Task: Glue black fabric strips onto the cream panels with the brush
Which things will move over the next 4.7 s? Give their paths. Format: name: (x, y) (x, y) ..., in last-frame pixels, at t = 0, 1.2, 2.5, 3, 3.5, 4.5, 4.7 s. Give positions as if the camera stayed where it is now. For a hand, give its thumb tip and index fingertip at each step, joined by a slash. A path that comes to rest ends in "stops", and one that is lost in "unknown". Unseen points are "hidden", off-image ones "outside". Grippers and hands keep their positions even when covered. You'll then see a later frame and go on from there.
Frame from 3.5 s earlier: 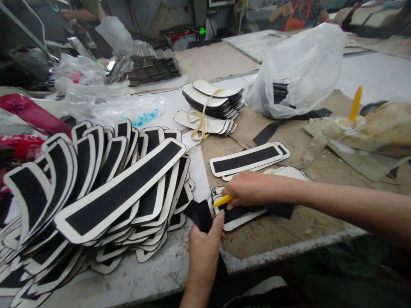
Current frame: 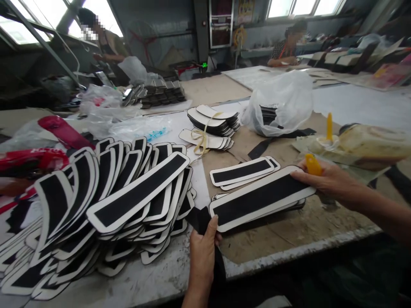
yellow-handled glue brush: (314, 168) (346, 225) (365, 128) (360, 151) (366, 160) (297, 210) (316, 208)
bunch of black fabric strips: (200, 221) (198, 235) hidden hidden (210, 219) (208, 233) (209, 234)
cream panel: (262, 198) (260, 223) (244, 171) stops
black fabric strip: (262, 198) (261, 224) (244, 171) stops
cream panel: hidden (258, 198) (258, 198) (258, 198) (256, 213) (255, 217) (253, 218)
left hand: (217, 215)/(213, 222) (213, 232)/(212, 225) unknown
right hand: (291, 171)/(300, 175) (321, 203)/(326, 215) (355, 119)/(349, 129) (349, 153)/(345, 155) (362, 155)/(348, 159) (290, 206)/(287, 207) (306, 204)/(301, 203)

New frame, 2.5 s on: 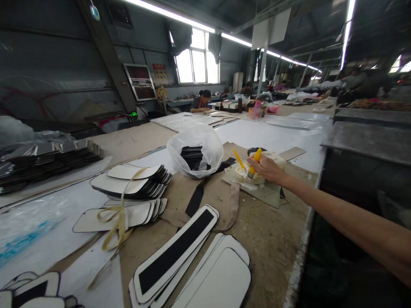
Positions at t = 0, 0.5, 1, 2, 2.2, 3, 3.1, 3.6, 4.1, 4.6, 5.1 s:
yellow-handled glue brush: (255, 162) (262, 180) (267, 195) outside (256, 303) outside outside outside outside outside outside
cream panel: (222, 284) (222, 284) outside outside outside outside stops
right hand: (246, 158)/(248, 163) (257, 184)/(256, 185) (262, 193)/(257, 196) outside (245, 305)/(243, 297) outside outside unknown

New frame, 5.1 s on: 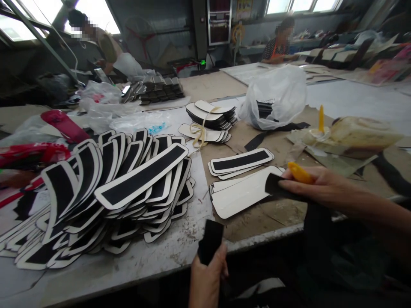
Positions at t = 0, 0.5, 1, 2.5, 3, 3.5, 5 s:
yellow-handled glue brush: (302, 175) (224, 192) (223, 194) (267, 171) (272, 169) (299, 164) (337, 202)
bunch of black fabric strips: (210, 241) (200, 209) (205, 203) hidden hidden (202, 204) (202, 222)
cream panel: (247, 192) (247, 192) (247, 192) (247, 192) (247, 192) (251, 194) (258, 214)
black fabric strip: (302, 197) (250, 206) (252, 209) (240, 204) (239, 203) (246, 200) (253, 215)
left hand: (228, 239)/(227, 256) (212, 203)/(214, 216) (217, 201)/(216, 212) unknown
right hand: (276, 184)/(285, 190) (226, 199)/(231, 199) (226, 199)/(229, 199) (267, 177)/(270, 175) (270, 176)/(275, 169) (284, 168)/(300, 178) (309, 192)/(315, 199)

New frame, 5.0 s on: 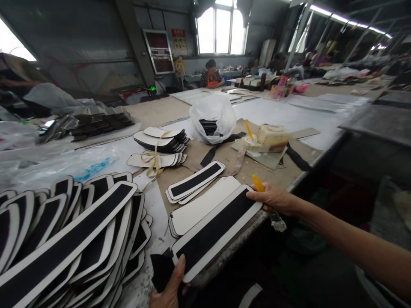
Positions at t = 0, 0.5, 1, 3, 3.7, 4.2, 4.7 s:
yellow-handled glue brush: (265, 197) (262, 193) (250, 178) hidden (212, 208) (234, 190) (230, 215)
bunch of black fabric strips: (162, 270) (158, 260) (153, 250) (159, 242) (162, 248) stops
cream panel: (217, 232) (218, 229) (211, 212) (198, 180) stops
black fabric strip: (217, 232) (217, 231) (212, 214) (198, 180) stops
cream panel: (204, 206) (204, 206) (204, 206) (207, 213) (201, 220) stops
right hand: (246, 195)/(254, 199) (244, 197)/(254, 199) (237, 178)/(245, 184) unknown

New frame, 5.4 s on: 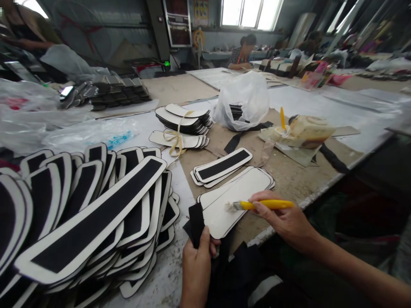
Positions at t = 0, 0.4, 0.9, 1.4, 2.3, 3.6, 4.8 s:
yellow-handled glue brush: (258, 205) (256, 202) (287, 182) (278, 205) (270, 232) (245, 202) (211, 205)
bunch of black fabric strips: (195, 225) (196, 224) (195, 223) (192, 221) (237, 257) (191, 233) (192, 223)
black fabric strip: hidden hidden hidden hidden (238, 230) (257, 219) (236, 205)
left hand: (207, 226)/(215, 244) (207, 226)/(214, 243) (208, 223)/(213, 241) (207, 218)/(209, 236) (254, 249)/(260, 252) (212, 223)/(207, 228) (208, 218)/(206, 226)
right hand: (254, 205)/(249, 206) (253, 201)/(248, 203) (283, 184)/(276, 181) (275, 207)/(268, 204) (245, 226)/(250, 225) (243, 210)/(249, 213) (216, 209)/(217, 208)

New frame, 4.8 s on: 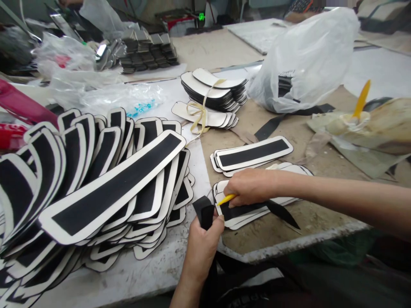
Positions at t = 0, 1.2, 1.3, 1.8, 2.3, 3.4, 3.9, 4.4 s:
yellow-handled glue brush: (229, 198) (295, 169) (293, 169) (291, 169) (324, 163) (364, 208) (373, 224) (384, 243)
bunch of black fabric strips: (205, 212) hidden hidden hidden hidden (197, 238) (196, 244) (198, 246)
cream panel: (257, 198) (257, 198) (257, 198) (257, 198) (257, 198) (275, 222) (276, 231) (283, 242)
black fabric strip: (260, 207) (255, 196) (254, 195) (253, 197) (257, 196) (271, 218) (272, 226) (279, 236)
right hand: (235, 206)/(235, 203) (289, 175)/(294, 174) (288, 175)/(293, 174) (286, 177)/(290, 172) (315, 163)/(318, 169) (328, 198)/(342, 210) unknown

